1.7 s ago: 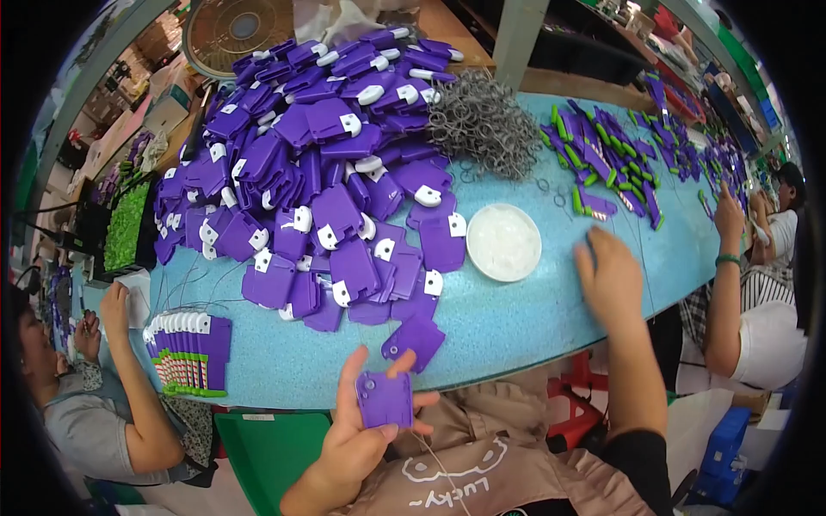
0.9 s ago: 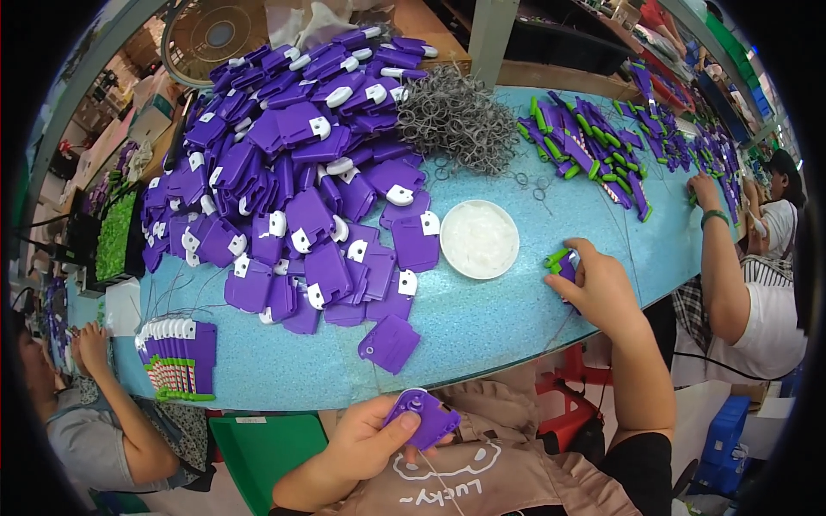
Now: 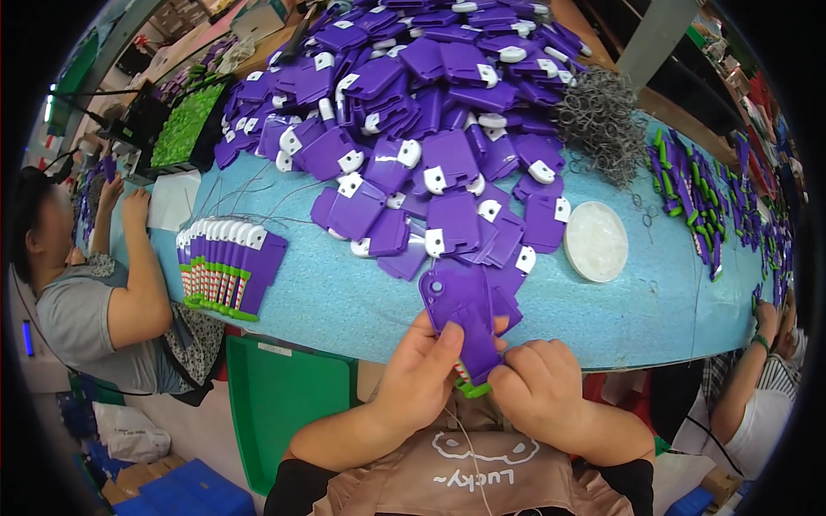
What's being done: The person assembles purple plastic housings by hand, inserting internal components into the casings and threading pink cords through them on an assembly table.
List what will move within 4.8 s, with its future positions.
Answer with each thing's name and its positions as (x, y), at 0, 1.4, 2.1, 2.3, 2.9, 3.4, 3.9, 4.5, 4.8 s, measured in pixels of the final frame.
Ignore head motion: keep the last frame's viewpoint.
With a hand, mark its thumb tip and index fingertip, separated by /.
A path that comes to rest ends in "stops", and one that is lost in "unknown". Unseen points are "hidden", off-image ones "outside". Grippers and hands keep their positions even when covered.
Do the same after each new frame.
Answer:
purple housing base half: (457, 304) (507, 390) (495, 425) (475, 373) (513, 395) (434, 361) (443, 364) (503, 354) (492, 366)
purple and green insert with cord: (474, 361) (475, 415) (450, 437) (440, 404) (462, 420) (444, 396) (452, 402) (477, 388) (470, 391)
small metal spring: hidden hidden hidden hidden hidden (643, 252) (651, 246) (549, 342) (504, 347)
left hand: (444, 328)/(472, 296) (503, 423)/(509, 406) (480, 461)/(503, 442) (478, 421)/(492, 391) (484, 429)/(504, 394) (444, 386)/(450, 359) (447, 388)/(454, 363) (499, 384)/(510, 365) (494, 395)/(501, 385)
right hand: (505, 386)/(504, 379) (524, 374)/(543, 373) (567, 260)/(571, 236) (510, 378)/(520, 354) (491, 412)/(507, 369) (633, 267)/(646, 253) (658, 247)/(653, 248) (545, 355)/(557, 342) (513, 360)/(520, 340)

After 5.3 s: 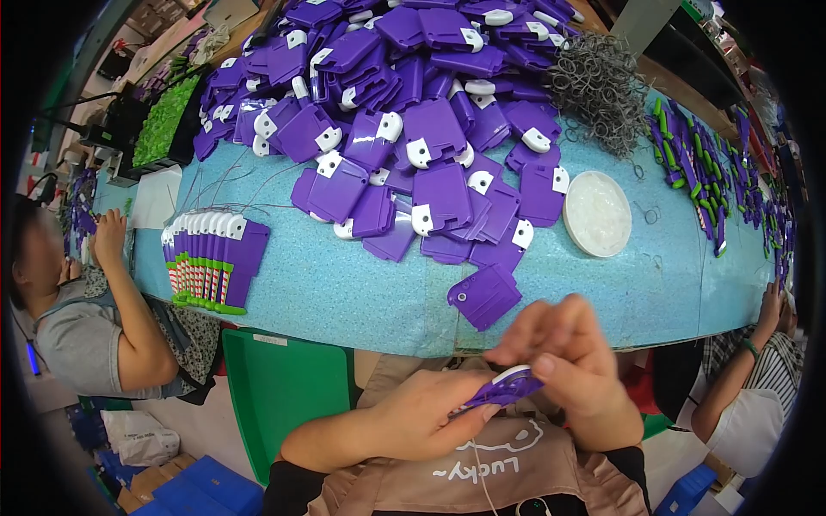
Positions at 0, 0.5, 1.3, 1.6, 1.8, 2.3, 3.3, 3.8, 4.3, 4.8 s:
purple housing base half: (506, 386) (440, 333) (457, 363) (478, 376) (472, 415) (447, 388) (244, 244) (254, 250) stops
purple housing cover half: (484, 297) (505, 360) (470, 369) (478, 386) (473, 425) (448, 397) (244, 244) (254, 250) stops
purple and green insert with cord: (465, 406) (425, 370) hidden hidden hidden hidden (236, 289) stops
purple housing base half: (501, 250) (501, 250) (501, 250) (501, 250) (501, 250) (501, 250) (484, 283) (474, 351) (450, 369) (505, 352)
purple housing cover half: (501, 249) (501, 249) (501, 249) (501, 249) (501, 249) (501, 249) (485, 281) (471, 349) (494, 276) (494, 276)
purple and green insert with cord: hidden hidden hidden hidden hidden hidden hidden hidden (693, 169) (663, 307)
left hand: (489, 416)/(499, 394) (437, 370)/(442, 323) (474, 399)/(470, 352) (472, 403)/(477, 363) (470, 440)/(474, 405) (429, 406)/(446, 370) (246, 240)/(215, 209) (473, 383)/(455, 296) (418, 372)/(434, 292) (473, 369)/(501, 376)
right hand: (521, 373)/(517, 347) (519, 374)/(517, 343) (489, 371)/(495, 340) (483, 395)/(504, 369) (475, 441)/(493, 406) (474, 403)/(475, 370) (486, 334)/(493, 296) (488, 389)/(488, 350) (682, 188)/(695, 166) (647, 329)/(635, 311)

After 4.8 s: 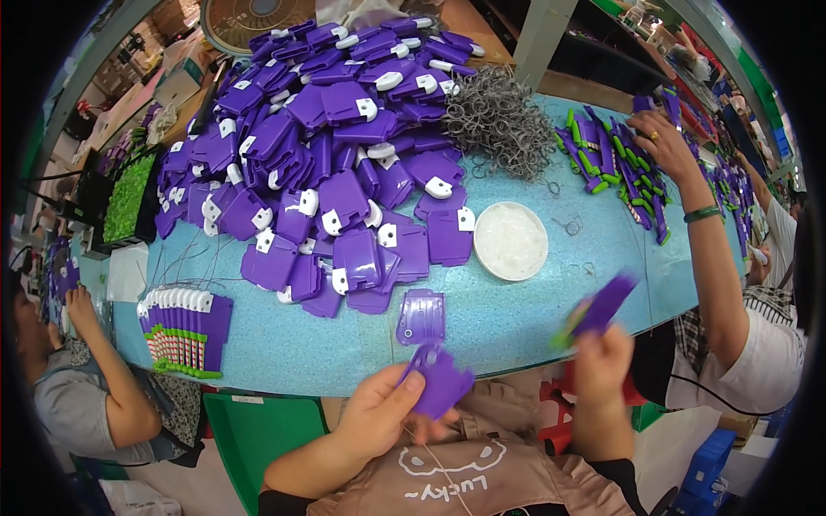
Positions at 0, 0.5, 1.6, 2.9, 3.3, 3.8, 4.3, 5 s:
purple housing base half: (436, 381) (445, 463) (431, 399) (416, 383) (436, 392) (377, 372) (434, 377) (425, 389)
purple and green insert with cord: (596, 311) (414, 500) (423, 434) (403, 417) (404, 428) (385, 409) (417, 410) (412, 420)
small metal spring: hidden hidden hidden hidden hidden (578, 244) (473, 374) hidden
left hand: (414, 399)/(445, 402) (436, 493)/(461, 490) (455, 437)/(452, 419) (426, 422)/(428, 387) (429, 423)/(433, 404) (387, 400)/(391, 376) (439, 408)/(447, 388) (436, 419)/(441, 396)
right hand: (582, 335)/(568, 321) (435, 428)/(406, 409) (465, 388)/(474, 385) (422, 403)/(415, 378) (418, 415)/(415, 361) (576, 237)/(581, 239) (486, 361)/(497, 353) (462, 380)/(442, 314)

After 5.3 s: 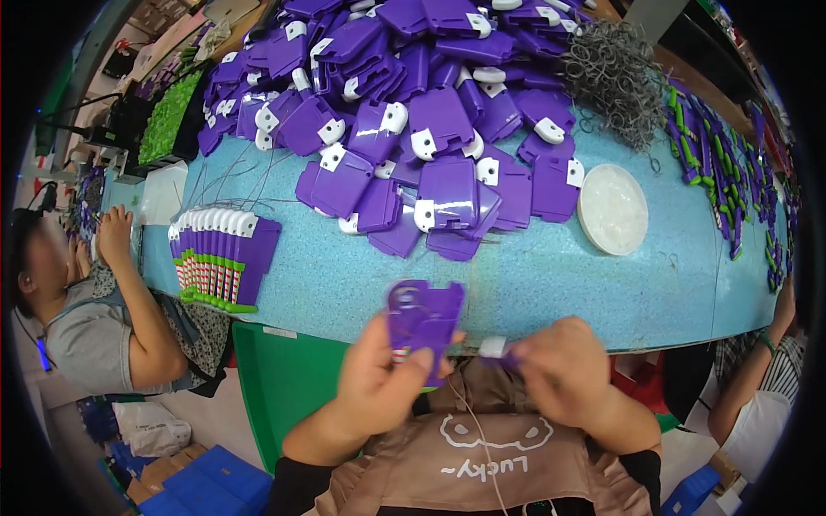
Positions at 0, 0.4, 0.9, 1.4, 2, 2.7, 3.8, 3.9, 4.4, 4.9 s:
purple housing base half: (425, 316) (490, 356) (481, 395) (457, 367) (404, 331) (255, 252) (255, 252) (255, 252) (255, 252) hidden
purple housing cover half: (505, 352) (497, 363) (480, 405) (456, 376) (409, 331) (255, 252) (255, 252) (255, 252) (255, 252) hidden
purple and green insert with cord: (419, 361) (463, 400) (467, 399) (470, 398) (437, 413) (230, 289) (230, 289) (230, 289) (230, 289) hidden
purple housing base half: (447, 195) (447, 195) (447, 195) (447, 195) (447, 195) (457, 354) (537, 319) (536, 337) (478, 375) (498, 386)
purple housing cover half: (447, 193) (447, 193) (447, 193) (447, 193) (447, 193) (456, 353) (491, 272) stops
purple and green insert with cord: hidden hidden hidden hidden hidden hidden (634, 347) (534, 381) (446, 432) (452, 410)
left hand: (428, 356)/(433, 315) (488, 399)/(491, 345) (474, 423)/(492, 379) (461, 393)/(464, 354) (394, 328)/(436, 302) (472, 418)/(459, 297) (532, 382)/(552, 331) (534, 409)/(549, 341) (457, 401)/(497, 385) (486, 428)/(504, 393)
right hand: (521, 378)/(510, 355) (504, 365)/(525, 336) (480, 424)/(501, 391) (485, 411)/(492, 374) (455, 480)/(453, 297) (483, 388)/(482, 373) (614, 375)/(614, 358) (521, 403)/(532, 387) (535, 370)/(539, 344) (569, 277)/(581, 262)

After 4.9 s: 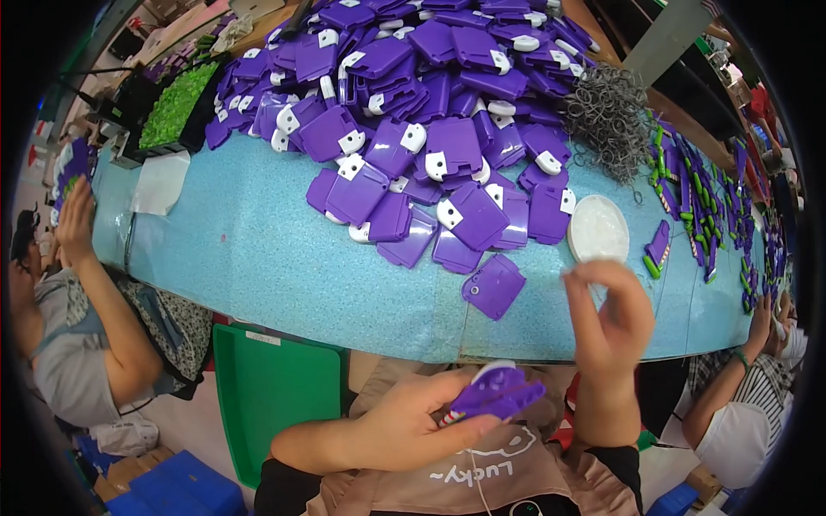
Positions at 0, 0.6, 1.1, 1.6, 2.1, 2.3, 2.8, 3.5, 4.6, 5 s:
purple housing base half: (498, 392) (515, 387) (514, 388) (516, 406) (496, 346) (495, 348) (510, 388) (415, 337) (498, 352) (498, 354)
purple and green insert with cord: (454, 415) (477, 415) (476, 417) (465, 425) (466, 385) (461, 389) (463, 415) (424, 385) (472, 383) (468, 383)
small metal spring: hidden hidden hidden hidden hidden hidden hidden (627, 241) (592, 344) (542, 360)
left hand: (488, 432)/(504, 399) (509, 422)/(515, 395) (513, 426)/(521, 389) (500, 446)/(519, 407) (487, 389)/(494, 342) (490, 400)/(495, 353) (481, 426)/(506, 383) (427, 367)/(432, 342) (494, 386)/(504, 361) (493, 388)/(502, 366)
right hand: (568, 292)/(580, 278) (541, 359)/(569, 361) (533, 371)/(558, 379) (553, 374)/(560, 369) (498, 372)/(508, 354) (490, 369)/(503, 356) (494, 407)/(507, 347) (636, 256)/(637, 243) (595, 341)/(610, 337) (554, 359)/(570, 349)

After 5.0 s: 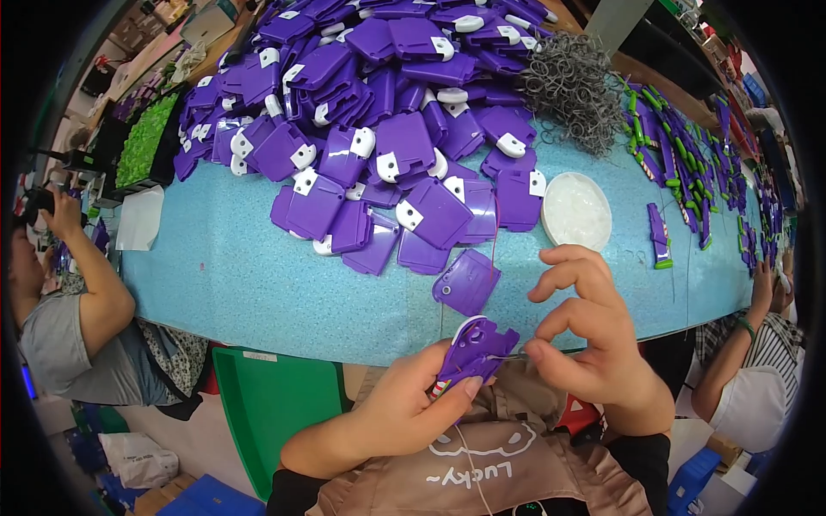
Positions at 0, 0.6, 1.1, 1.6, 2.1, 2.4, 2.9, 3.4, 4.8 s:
purple housing base half: (478, 350) (493, 383) (408, 325) (469, 348) (458, 378) (436, 354) (464, 379) (225, 276) (247, 261)
purple housing cover half: (466, 281) (466, 281) (498, 347) (468, 358) (458, 388) (437, 363) (463, 379) (226, 277) (247, 261)
purple and green insert with cord: (448, 383) (454, 409) (404, 367) (434, 390) (464, 412) (468, 423) (475, 442) (242, 325) (261, 309)
purple housing with white corner: (423, 253) (423, 253) (423, 253) (423, 253) (423, 253) (423, 253) (423, 253) (433, 288) (445, 305)
left hand: (473, 386)/(482, 362) (483, 416)/(493, 394) (412, 362)/(414, 322) (459, 387)/(465, 361) (458, 402)/(470, 368) (431, 377)/(438, 343) (437, 374)/(470, 347) (222, 269)/(212, 266) (477, 348)/(438, 273)
right hand: (531, 352)/(546, 341) (506, 378)/(492, 347) (508, 369)/(505, 342) (487, 361)/(493, 343) (466, 403)/(485, 379) (458, 401)/(464, 374) (456, 456)/(460, 346) (431, 373)/(433, 316) (474, 347)/(466, 312)

